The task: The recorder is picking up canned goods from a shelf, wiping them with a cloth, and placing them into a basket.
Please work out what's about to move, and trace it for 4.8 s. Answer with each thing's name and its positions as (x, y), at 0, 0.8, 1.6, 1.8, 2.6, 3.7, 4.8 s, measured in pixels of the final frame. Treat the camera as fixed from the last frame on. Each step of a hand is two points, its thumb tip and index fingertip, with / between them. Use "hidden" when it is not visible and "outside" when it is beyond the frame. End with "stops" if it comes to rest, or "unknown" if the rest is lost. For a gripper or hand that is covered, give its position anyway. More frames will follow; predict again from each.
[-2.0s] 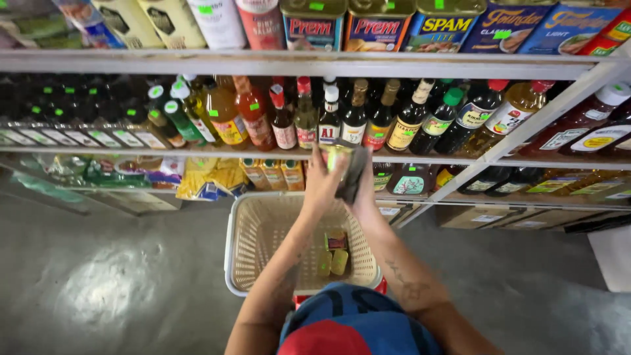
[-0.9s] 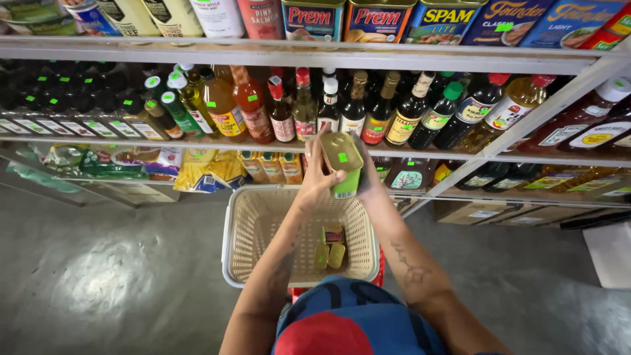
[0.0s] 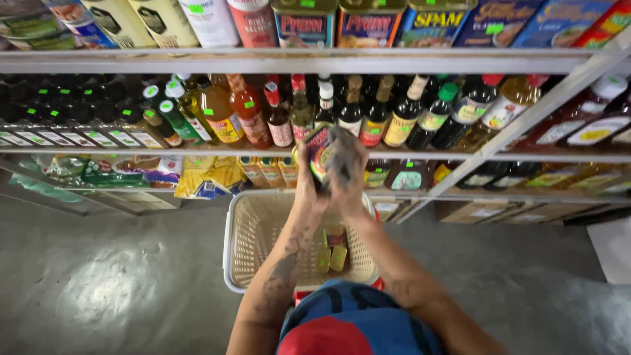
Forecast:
Prem can with green sides: (319, 156) (322, 150) (328, 146) (343, 143) (328, 144) (332, 139) (342, 134)
gray cloth: (340, 160) (330, 160) (347, 154) (360, 124) (345, 126) (362, 152) (366, 147)
left hand: (297, 142)/(321, 144) (313, 145)/(322, 146) (328, 134)/(318, 132) (323, 132)/(337, 128) (301, 124)/(327, 130) (312, 122)/(319, 113) (337, 133)/(326, 104)
right hand: (320, 169)/(337, 158) (325, 169)/(332, 145) (339, 158)/(340, 131) (358, 118)/(355, 93) (350, 113)/(345, 92) (355, 124)/(357, 126) (330, 121)/(344, 99)

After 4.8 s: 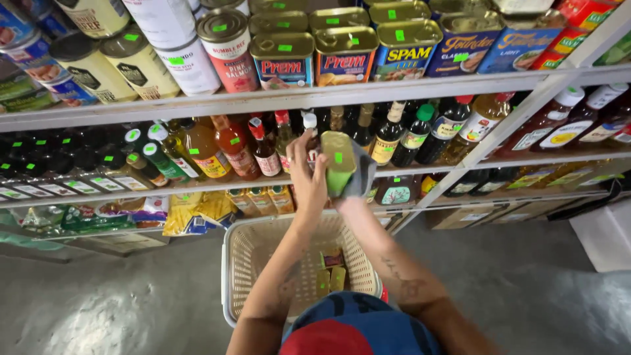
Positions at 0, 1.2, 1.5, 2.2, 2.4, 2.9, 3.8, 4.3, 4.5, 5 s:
Prem can with green sides: (337, 163) (358, 23) outside outside outside outside hidden hidden hidden hidden
gray cloth: (361, 174) (432, 77) outside outside (386, 1) outside (400, 97) (330, 275) (331, 282) (328, 284)
left hand: (333, 163)/(319, 137) (372, 37)/outside outside outside outside outside (361, 102)/(360, 68) (320, 270)/(321, 266) (321, 281)/(321, 282) (321, 274)/(322, 284)
right hand: (325, 152)/(336, 130) (391, 44)/outside outside outside outside outside (381, 62)/(387, 54) (330, 273)/(329, 262) (330, 277)/(331, 271) (321, 272)/(335, 265)

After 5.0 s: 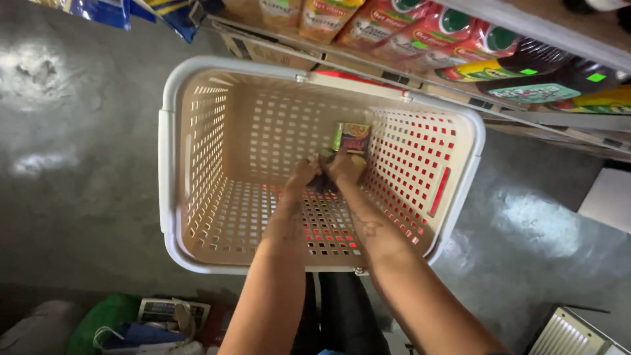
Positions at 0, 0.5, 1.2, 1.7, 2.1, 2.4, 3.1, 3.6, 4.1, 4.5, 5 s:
Prem can with green sides: (321, 176) (312, 163) (387, 231) hidden hidden hidden hidden hidden hidden hidden hidden
gray cloth: (323, 176) (320, 178) (430, 167) hidden hidden hidden hidden hidden hidden hidden hidden
left hand: (315, 156)/(311, 165) (302, 167)/(308, 146) (349, 184)/(321, 134) (623, 179)/(515, 160) unknown
right hand: (319, 159)/(339, 152) (318, 172)/(318, 151) (436, 135)/(429, 115) unknown

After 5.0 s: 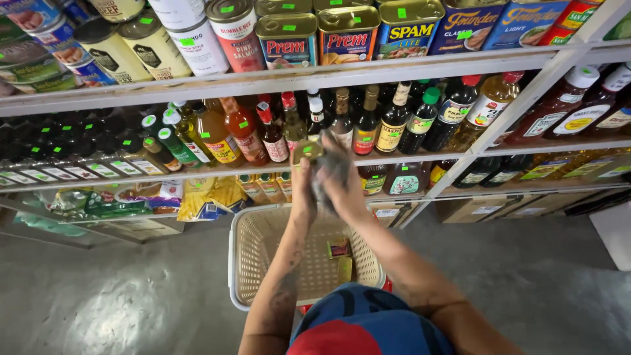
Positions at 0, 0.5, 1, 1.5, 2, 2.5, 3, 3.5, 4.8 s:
Prem can with green sides: (309, 163) (319, 172) (315, 160) (315, 162) (317, 166) (326, 162) (324, 162) (315, 153) (319, 172)
gray cloth: (330, 176) (341, 154) (348, 155) (342, 149) (341, 148) (348, 163) (355, 167) (332, 164) (328, 151)
left hand: (308, 151)/(300, 143) (298, 157)/(316, 151) (313, 150)/(309, 150) (303, 157)/(306, 145) (279, 158)/(306, 140) (306, 145)/(318, 148) (327, 145)/(298, 131) (321, 153)/(307, 135) (328, 154)/(306, 142)
right hand: (317, 170)/(329, 134) (329, 144)/(328, 131) (340, 143)/(333, 136) (337, 126)/(325, 118) (337, 133)/(334, 122) (350, 135)/(338, 137) (355, 129)/(340, 133) (337, 151)/(340, 125) (330, 164)/(328, 141)

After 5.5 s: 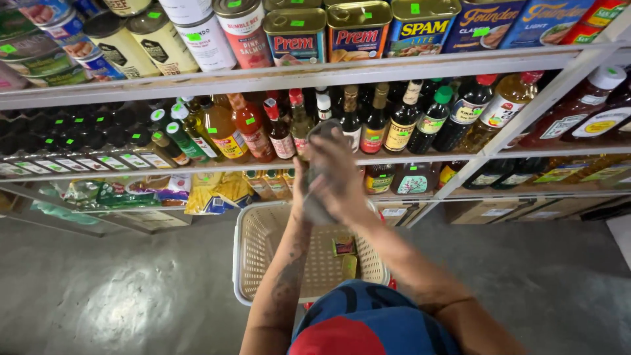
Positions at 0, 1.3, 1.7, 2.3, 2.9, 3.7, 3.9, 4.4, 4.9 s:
Prem can with green sides: (309, 168) (313, 179) (314, 170) (312, 160) (310, 149) outside outside outside outside
gray cloth: (319, 177) (322, 145) (322, 135) (309, 169) (325, 139) outside outside outside outside
left hand: (293, 160)/(312, 149) (281, 157)/(312, 152) (278, 157)/(308, 152) (341, 172)/(323, 151) (305, 138)/(313, 135) outside outside outside outside
right hand: (316, 167)/(315, 146) (328, 143)/(328, 142) (318, 143)/(317, 131) (301, 158)/(304, 142) (331, 133)/(331, 126) outside outside outside outside

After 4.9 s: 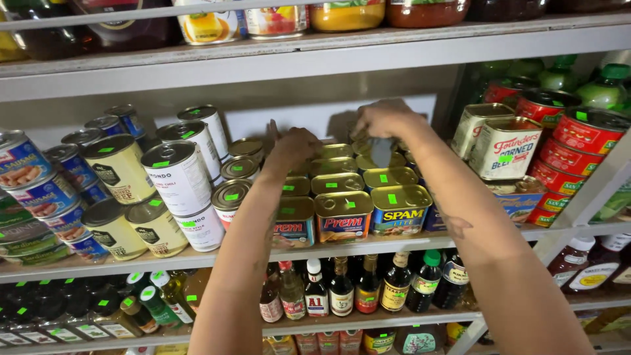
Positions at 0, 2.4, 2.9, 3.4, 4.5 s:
gray cloth: (381, 150) outside outside outside (323, 347)
left hand: (315, 146)/(323, 144) outside outside outside (282, 353)/(304, 331)
right hand: (367, 134)/(357, 133) outside outside outside (321, 333)/(321, 313)

